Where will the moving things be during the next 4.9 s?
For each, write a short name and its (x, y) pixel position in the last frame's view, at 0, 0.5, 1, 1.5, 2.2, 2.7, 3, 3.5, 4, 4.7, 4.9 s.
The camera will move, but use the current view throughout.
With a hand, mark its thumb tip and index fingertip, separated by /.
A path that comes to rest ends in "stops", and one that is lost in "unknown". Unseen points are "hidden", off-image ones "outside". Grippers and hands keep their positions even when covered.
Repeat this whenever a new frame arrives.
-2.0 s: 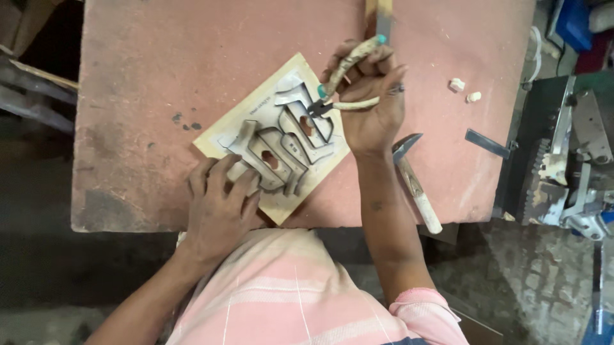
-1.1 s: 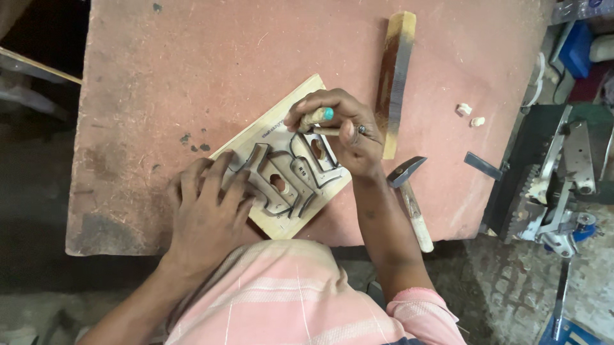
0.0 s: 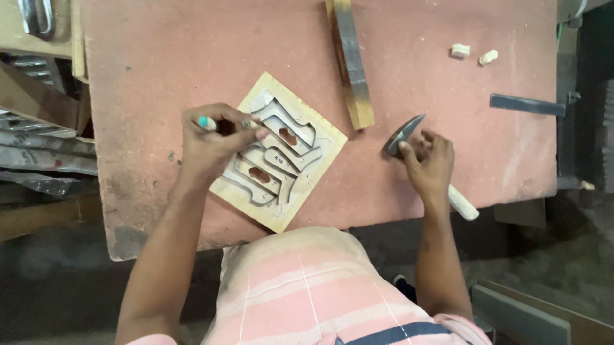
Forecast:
pliers with cream and teal handles: (225, 126) (241, 115) (256, 117) (270, 125) (261, 121) (272, 117) (335, 102) (300, 40) stops
hammer with wooden handle: (436, 174) (458, 175) (406, 211) (351, 169) (357, 149) (422, 193) (442, 191) (413, 179) (300, 117) (420, 141) (425, 143)
left hand: (264, 130)/(256, 123) (278, 123)/(271, 115) (295, 129)/(292, 117) (311, 120)/(293, 113) (302, 120)/(265, 115) (275, 95)/(302, 70) (366, 111)/(348, 87) (284, 101)/(284, 71) (280, 208)/(275, 181) (290, 221)/(283, 187) (293, 215)/(284, 185)
right hand: (403, 146)/(424, 132) (451, 177)/(448, 175) (382, 202)/(379, 192) (306, 191)/(313, 178) (310, 171)/(326, 159) (385, 206)/(395, 196) (415, 181)/(427, 194) (390, 158)/(401, 177) (284, 114)/(303, 126) (420, 100)/(427, 93) (335, 72)/(344, 38)

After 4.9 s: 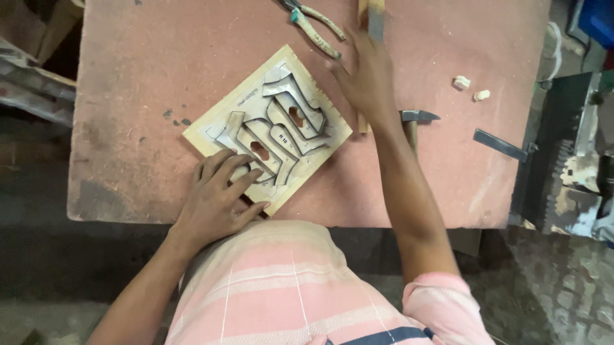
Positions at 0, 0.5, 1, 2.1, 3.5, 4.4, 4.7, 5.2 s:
pliers with cream and teal handles: (310, 24) (343, 46) hidden (325, 144) (323, 132) (366, 171) (411, 149) hidden
left hand: (263, 205)/(259, 173) (258, 201)/(251, 171) (260, 196)/(256, 170) (245, 195)/(239, 160) (247, 190)/(243, 159) (378, 174)/(382, 153) (407, 160)/(408, 144) unknown
right hand: (333, 66)/(350, 33) (351, 32)/(352, 27) unknown

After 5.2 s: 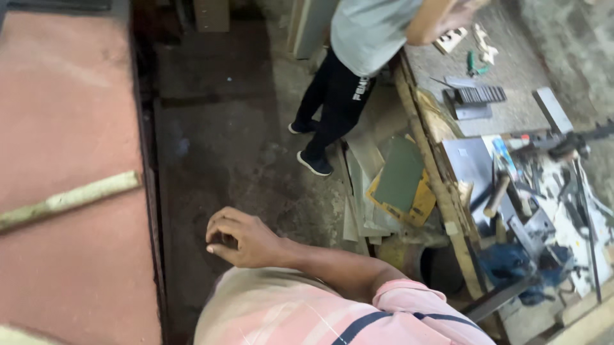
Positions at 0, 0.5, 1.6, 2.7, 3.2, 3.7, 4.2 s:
wooden die board with steel blades: outside outside (84, 194) outside (35, 18) (40, 0) (66, 15)
hammer with wooden handle: (34, 211) (62, 167) outside stops
right hand: (212, 251)/(212, 241) (135, 171)/(123, 134) (158, 137)/(145, 117) outside outside outside outside

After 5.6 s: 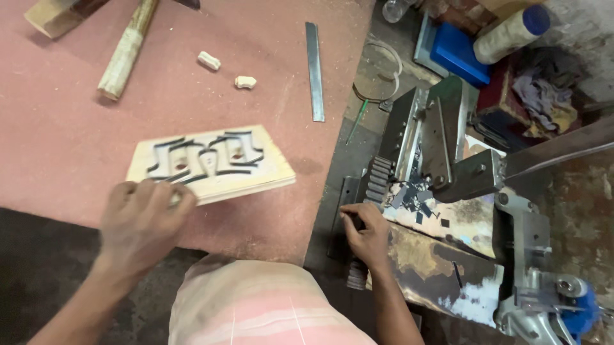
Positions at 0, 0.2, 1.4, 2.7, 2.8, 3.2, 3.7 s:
wooden die board with steel blades: (206, 163) (234, 112) (197, 100) (216, 78) (212, 82) (190, 119) (80, 87)
hammer with wooden handle: (134, 34) (134, 34) (222, 115) (277, 152) (277, 149) (284, 98) (203, 37)
left hand: (184, 187)/(183, 185) (213, 147)/(219, 138) (210, 180)/(212, 178) (247, 75)/(252, 45) (246, 76)/(250, 45) (221, 131)/(230, 105) (75, 75)/(58, 44)
right hand: (343, 211)/(345, 207) (345, 210)/(348, 204) (236, 180)/(246, 147) (291, 151)/(315, 127) (288, 150)/(304, 125) (303, 103)/(316, 83) unknown

